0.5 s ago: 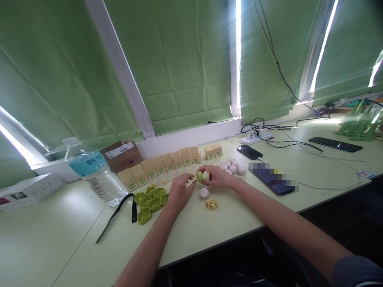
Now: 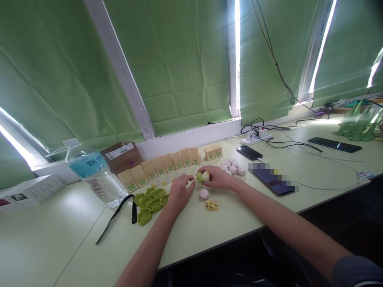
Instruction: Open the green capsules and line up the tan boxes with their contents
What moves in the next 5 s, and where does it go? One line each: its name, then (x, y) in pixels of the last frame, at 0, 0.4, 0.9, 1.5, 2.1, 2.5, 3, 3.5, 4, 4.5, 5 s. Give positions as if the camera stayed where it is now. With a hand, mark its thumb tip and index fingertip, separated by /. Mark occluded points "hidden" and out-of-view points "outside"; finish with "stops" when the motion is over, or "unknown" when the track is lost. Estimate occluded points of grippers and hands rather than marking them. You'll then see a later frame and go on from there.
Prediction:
left hand: (194, 182)/(194, 181) (194, 183)/(194, 183) (194, 183)/(196, 184) (195, 183)/(197, 183) (194, 183)/(195, 181) (194, 184)/(196, 184) (197, 186)/(196, 177) (198, 187)/(197, 177) (196, 185)/(195, 174) (199, 188)/(199, 176) (196, 188)/(196, 177)
right hand: (204, 184)/(198, 174) (204, 185)/(198, 175) (205, 186)/(199, 177) (204, 186)/(199, 178) (204, 184)/(197, 175) (204, 187)/(197, 178) (203, 186)/(197, 175) (203, 186)/(198, 175) (204, 179)/(201, 177) (204, 180)/(204, 182) (207, 175)/(207, 178)

